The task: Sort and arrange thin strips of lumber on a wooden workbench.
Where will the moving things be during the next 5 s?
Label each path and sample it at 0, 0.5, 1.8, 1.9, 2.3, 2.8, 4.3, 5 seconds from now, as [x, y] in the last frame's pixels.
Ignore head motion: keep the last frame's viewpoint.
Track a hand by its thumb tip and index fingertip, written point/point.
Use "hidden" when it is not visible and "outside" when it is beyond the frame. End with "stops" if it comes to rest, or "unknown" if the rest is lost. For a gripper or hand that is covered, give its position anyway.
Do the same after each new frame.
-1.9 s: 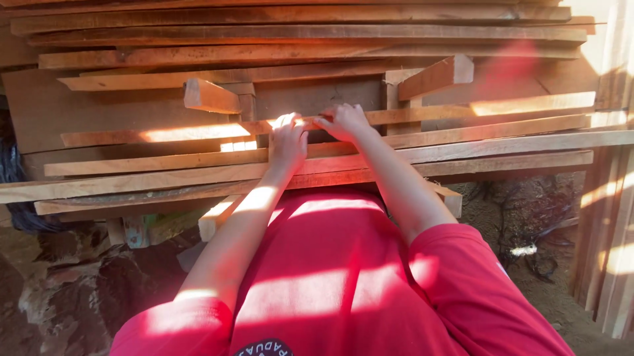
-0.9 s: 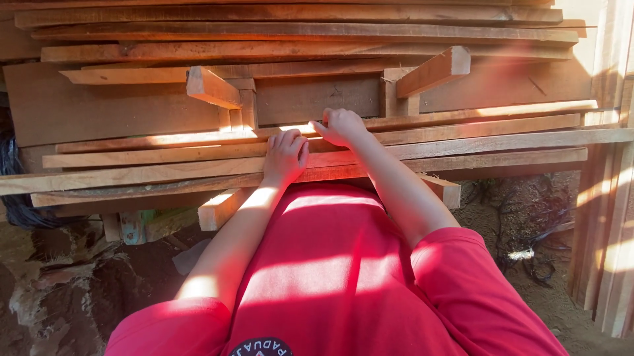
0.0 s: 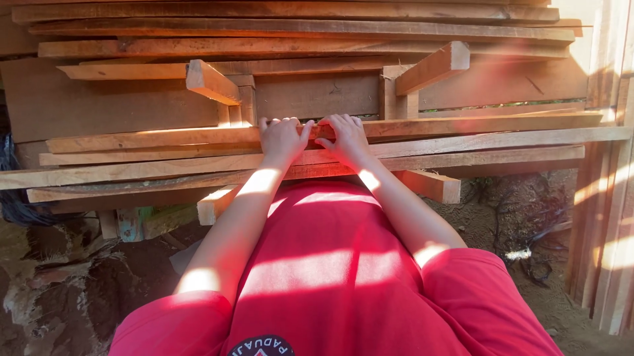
left hand: [311, 123]/[296, 129] [305, 113]/[288, 126] [305, 131]/[297, 139] [305, 131]/[298, 140] [305, 141]/[300, 141] [317, 179]/[309, 131] [319, 174]/[307, 129] [319, 117]/[305, 142]
right hand: [318, 141]/[321, 122] [320, 146]/[322, 127] [320, 146]/[320, 133] [319, 147]/[320, 132] [320, 148]/[322, 134] [315, 137]/[324, 137] [314, 145]/[319, 133] [321, 151]/[325, 136]

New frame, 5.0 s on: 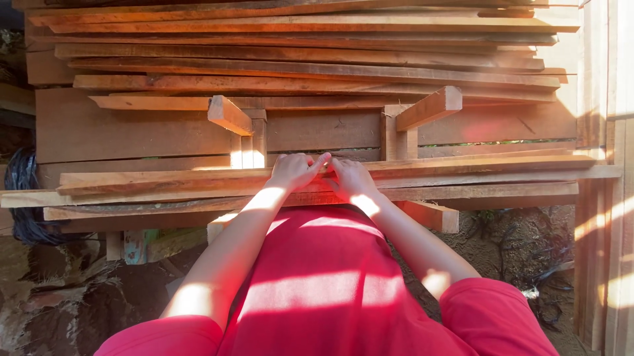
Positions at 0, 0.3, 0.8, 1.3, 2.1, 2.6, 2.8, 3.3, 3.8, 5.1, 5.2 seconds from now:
left hand: [328, 153]/[313, 175] [328, 152]/[314, 172] [326, 153]/[312, 173] [318, 174]/[315, 166] [319, 173]/[315, 163] [320, 172]/[315, 162] [321, 171]/[315, 162] [321, 170]/[315, 161] [320, 173]/[315, 163] [317, 181]/[313, 163] [317, 181]/[313, 164]
right hand: [328, 183]/[332, 169] [330, 177]/[328, 161] [326, 175]/[329, 162] [330, 174]/[336, 163] [331, 169]/[336, 158] [332, 166]/[337, 156] [333, 165]/[337, 155] [333, 164]/[337, 155] [332, 169]/[335, 158] [324, 173]/[327, 158] [324, 173]/[327, 157]

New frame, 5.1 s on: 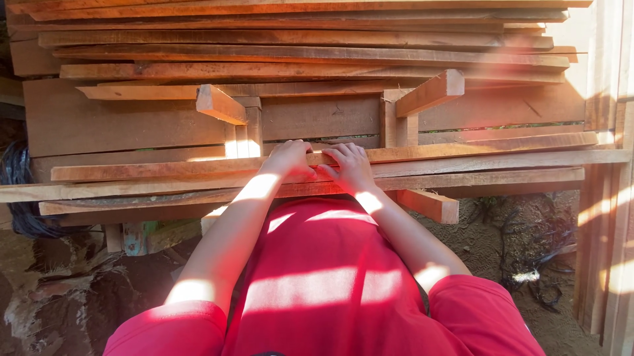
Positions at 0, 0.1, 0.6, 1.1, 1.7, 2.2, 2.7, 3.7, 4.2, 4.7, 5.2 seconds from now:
orange-brown wooden strip: [327, 158] [328, 156] [326, 159] [322, 158] [326, 158] [326, 159] [325, 161] [324, 155] [333, 157] [329, 157] [315, 146]
left hand: [313, 174]/[309, 155] [314, 175]/[309, 156] [313, 175]/[308, 156] [314, 176]/[308, 152] [315, 197]/[308, 151] [317, 196]/[311, 155] [316, 194]/[311, 155] [313, 193]/[314, 155] [313, 193]/[316, 151] [313, 192]/[314, 151] [323, 190]/[314, 148]
right hand: [320, 166]/[323, 150] [320, 166]/[323, 150] [321, 167]/[325, 153] [319, 165]/[322, 152] [316, 150]/[332, 157] [315, 155]/[333, 155] [320, 156]/[334, 158] [320, 154]/[330, 151] [322, 158]/[325, 148] stops

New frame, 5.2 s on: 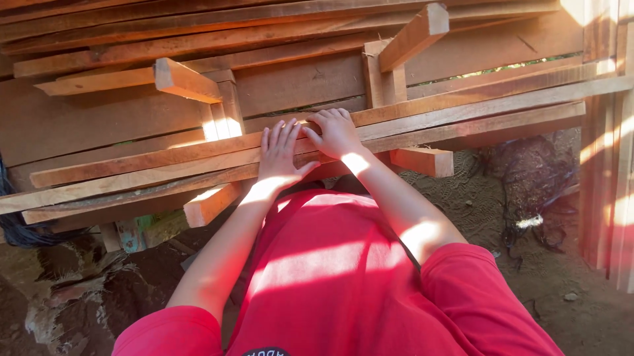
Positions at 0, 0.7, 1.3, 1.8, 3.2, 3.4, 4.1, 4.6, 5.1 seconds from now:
orange-brown wooden strip: [312, 128] [312, 128] [312, 128] [312, 128] [312, 128] [312, 128] [455, 94] [454, 96] [448, 97]
long pale wooden strip: [309, 144] [309, 144] [309, 144] [309, 144] [309, 144] [441, 114] [419, 119] [441, 115] [443, 112]
left hand: [316, 166]/[301, 124] [401, 134]/[400, 117] [413, 129]/[410, 117] [414, 130]/[412, 118] [570, 103]/[571, 77] [554, 88]/[551, 72] [519, 67]/[494, 86] [519, 68]/[494, 86] [514, 71]/[491, 87]
right hand: [307, 129]/[310, 119] [441, 130]/[447, 104] [444, 137]/[451, 106] [445, 136]/[450, 105] [585, 96]/[588, 72] [613, 88]/[616, 56] [600, 94]/[606, 78] [630, 74]/[632, 56] [622, 37]/[607, 50]

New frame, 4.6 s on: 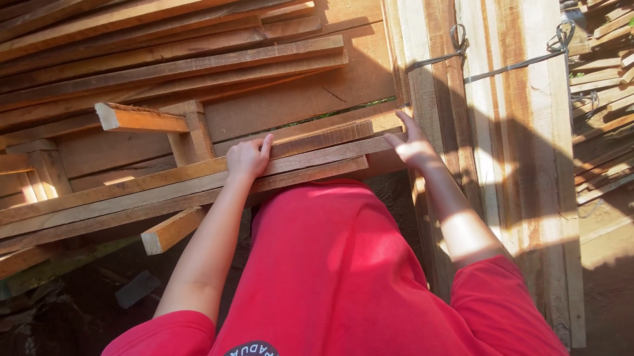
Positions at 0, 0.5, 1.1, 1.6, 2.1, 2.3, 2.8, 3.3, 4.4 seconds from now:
orange-brown wooden strip: [193, 171] [192, 171] [195, 150] [193, 147] [194, 150] [193, 152] [192, 155] [200, 149] [203, 152]
left hand: [270, 136]/[267, 149] [270, 138]/[267, 150] [267, 128]/[268, 135] [265, 124]/[267, 130] [266, 128]/[267, 134] [266, 128]/[267, 136] [279, 140]/[269, 135] [280, 149]/[267, 135] [280, 150]/[263, 137]
right hand: [386, 137]/[397, 115] [359, 104]/[364, 112] [333, 115]/[336, 118] [329, 118]/[331, 122] [332, 122]/[333, 122] [332, 123]/[333, 123] [341, 120]/[344, 121] [349, 116]/[352, 117] [372, 111]/[380, 119]

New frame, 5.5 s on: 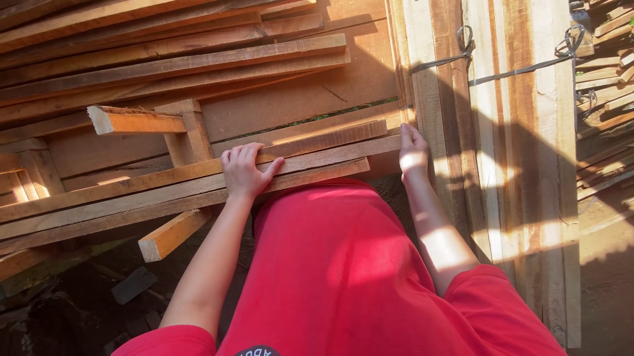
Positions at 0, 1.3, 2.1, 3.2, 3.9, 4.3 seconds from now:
left hand: [281, 159]/[263, 146] [280, 158]/[261, 145] [278, 156]/[261, 146] [280, 153]/[265, 142] [277, 145]/[268, 138] [274, 145]/[267, 138]
right hand: [403, 127]/[405, 125] [401, 123]/[387, 127] [380, 133]/[363, 133] [364, 136]/[349, 133] [369, 137]/[355, 133] [383, 135]/[371, 132]

